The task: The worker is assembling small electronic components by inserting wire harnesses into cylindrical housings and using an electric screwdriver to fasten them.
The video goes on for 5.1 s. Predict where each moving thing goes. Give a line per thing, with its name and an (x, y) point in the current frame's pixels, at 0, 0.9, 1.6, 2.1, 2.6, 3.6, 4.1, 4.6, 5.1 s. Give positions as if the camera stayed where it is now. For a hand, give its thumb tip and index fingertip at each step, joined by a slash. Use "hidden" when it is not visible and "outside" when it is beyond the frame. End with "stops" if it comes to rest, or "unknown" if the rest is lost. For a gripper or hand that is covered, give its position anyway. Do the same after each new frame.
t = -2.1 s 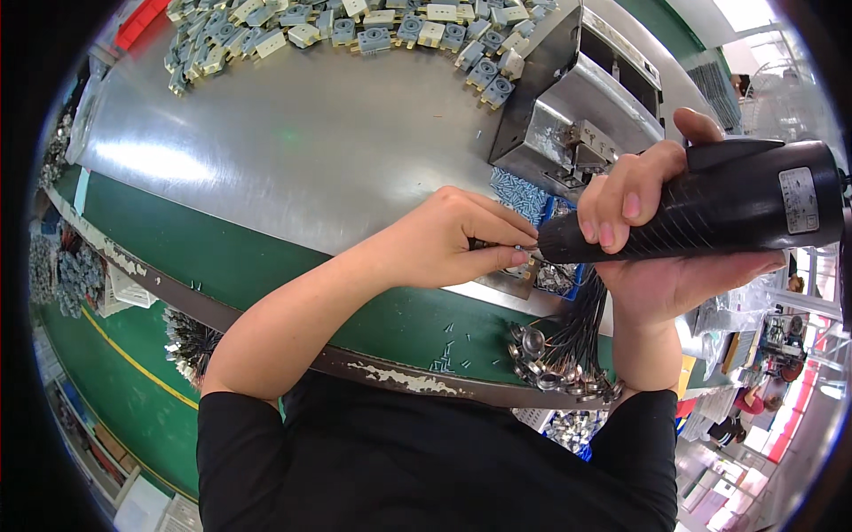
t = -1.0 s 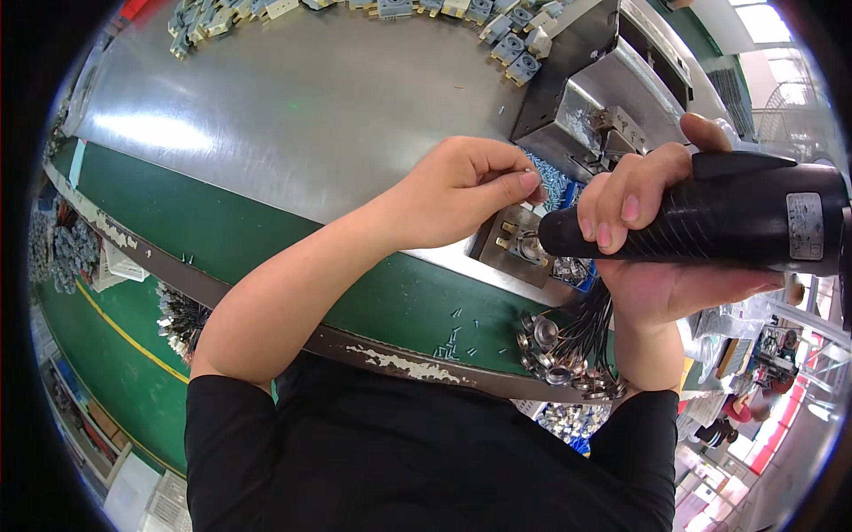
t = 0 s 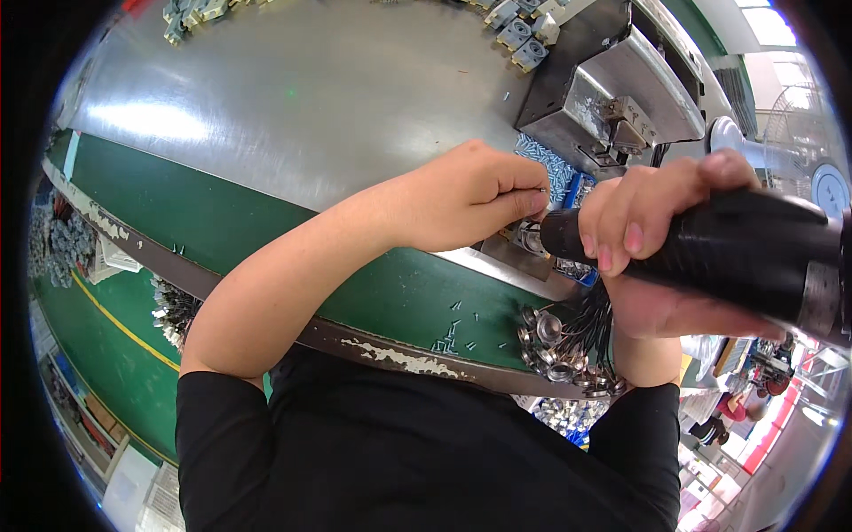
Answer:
black electric screwdriver: (706, 249) (737, 250) (751, 165) stops
thermostat assembly with metal capsule and wire: (528, 237) (528, 237) (528, 237) (549, 251) (542, 280) (723, 190) (729, 195) stops
left hand: (542, 205)/(532, 209) (540, 204)/(537, 205) (495, 153)/(485, 182) (518, 165)/(516, 163) (515, 185)/(514, 181) (508, 202)/(506, 202) (516, 212)/(514, 213) (520, 247)/(515, 248) (547, 373)/(607, 320)
right hand: (775, 375)/(716, 105) (818, 350)/(776, 90) (563, 263)/(593, 237) (545, 272)/(559, 230) (535, 296)/(537, 269) (688, 182)/(688, 183) (638, 213)/(641, 226) (619, 264)/(627, 273) (648, 291)/(649, 288)

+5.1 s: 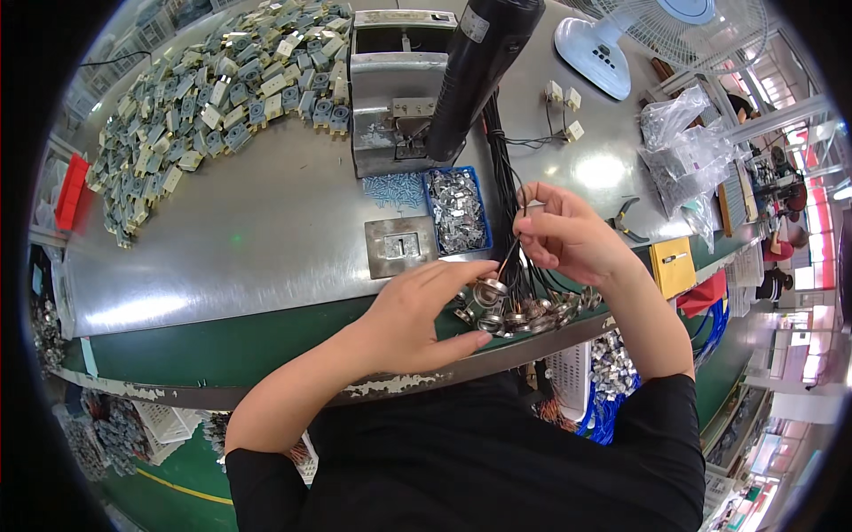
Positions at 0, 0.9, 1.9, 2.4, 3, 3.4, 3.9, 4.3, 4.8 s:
round metal capsule with black wire: (490, 291) (422, 297) (457, 316) (372, 279) (330, 254) (390, 225) (400, 222) (389, 246) (381, 241)
left hand: (480, 335)/(494, 265) (451, 309)/(423, 275) (476, 300)/(461, 287) (383, 269)/(376, 263) (368, 261)/(352, 258) (386, 226)/(409, 207) (397, 225)/(421, 202) (407, 288)/(387, 233) (413, 261)/(374, 237)
right hand: (523, 218)/(527, 215) (487, 177)/(492, 126) (477, 146)/(483, 141) (411, 260)/(398, 237) (399, 245)/(388, 231) (427, 222)/(425, 207) (432, 225)/(436, 212) (418, 241)/(424, 229) (408, 228)/(417, 223)

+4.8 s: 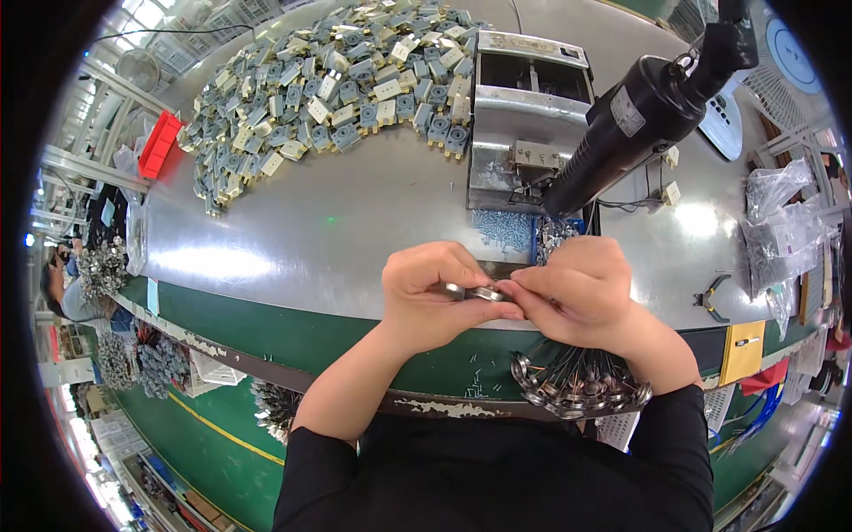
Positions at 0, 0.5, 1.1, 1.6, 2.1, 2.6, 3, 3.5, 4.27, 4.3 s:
round metal capsule with black wire: (482, 293) (476, 264) (480, 285) (479, 267) (482, 269) (552, 286) (544, 294) (550, 297) stops
grey and cream switch housing: hidden hidden hidden hidden (326, 143) (342, 142) (334, 185) (367, 262) (481, 318) (480, 319)
left hand: (508, 315)/(476, 287) (467, 259)/(469, 255) (484, 281)/(507, 276) (491, 271)/(489, 252) (486, 273)/(496, 255) (334, 156)/(335, 142) (336, 191)/(328, 180) (376, 273)/(362, 235) (497, 314)/(505, 299) (496, 317)/(505, 300)
right hand: (511, 287)/(521, 287) (516, 288)/(495, 250) (527, 282)/(498, 264) (521, 284)/(485, 255) (523, 276)/(497, 252) (582, 263)/(567, 250) (571, 272)/(568, 259) (576, 287)/(575, 277) (582, 285)/(585, 274) (583, 285)/(585, 274)

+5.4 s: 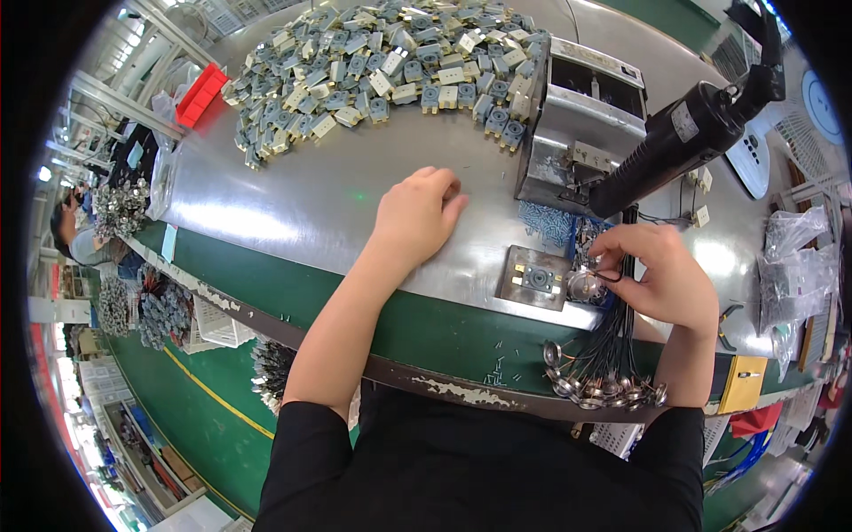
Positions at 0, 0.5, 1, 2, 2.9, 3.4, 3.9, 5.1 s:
round metal capsule with black wire: (586, 287) (586, 284) (583, 276) (594, 284) (543, 266) (540, 270) (540, 280) (542, 278)
small square metal plate: hidden hidden (489, 137) (548, 277) hidden hidden hidden hidden
left hand: (461, 196)/(450, 180) (470, 148)/(463, 126) (478, 141)/(477, 139) (532, 286)/(541, 271) (543, 288)/(550, 245) (541, 287)/(544, 246) (539, 293)/(538, 268) (539, 296)/(543, 269)
right hand: (611, 276)/(604, 257) (617, 280)/(599, 261) (611, 280)/(600, 267) (624, 289)/(612, 274) (578, 275)/(571, 255) (574, 275)/(570, 261) (574, 288)/(561, 275) (571, 278)/(560, 267)

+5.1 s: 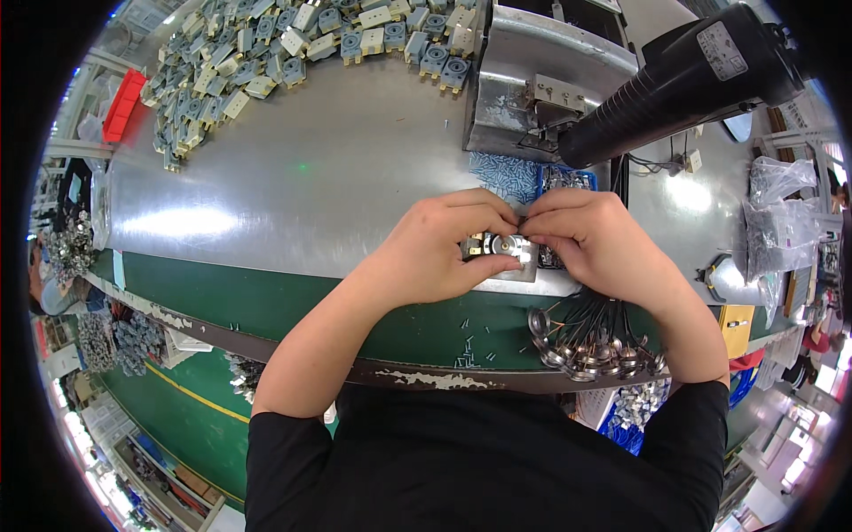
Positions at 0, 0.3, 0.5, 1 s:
right hand: (544, 243)/(528, 231) (549, 242)/(533, 232) (553, 242)/(532, 231) (555, 233)/(537, 215)

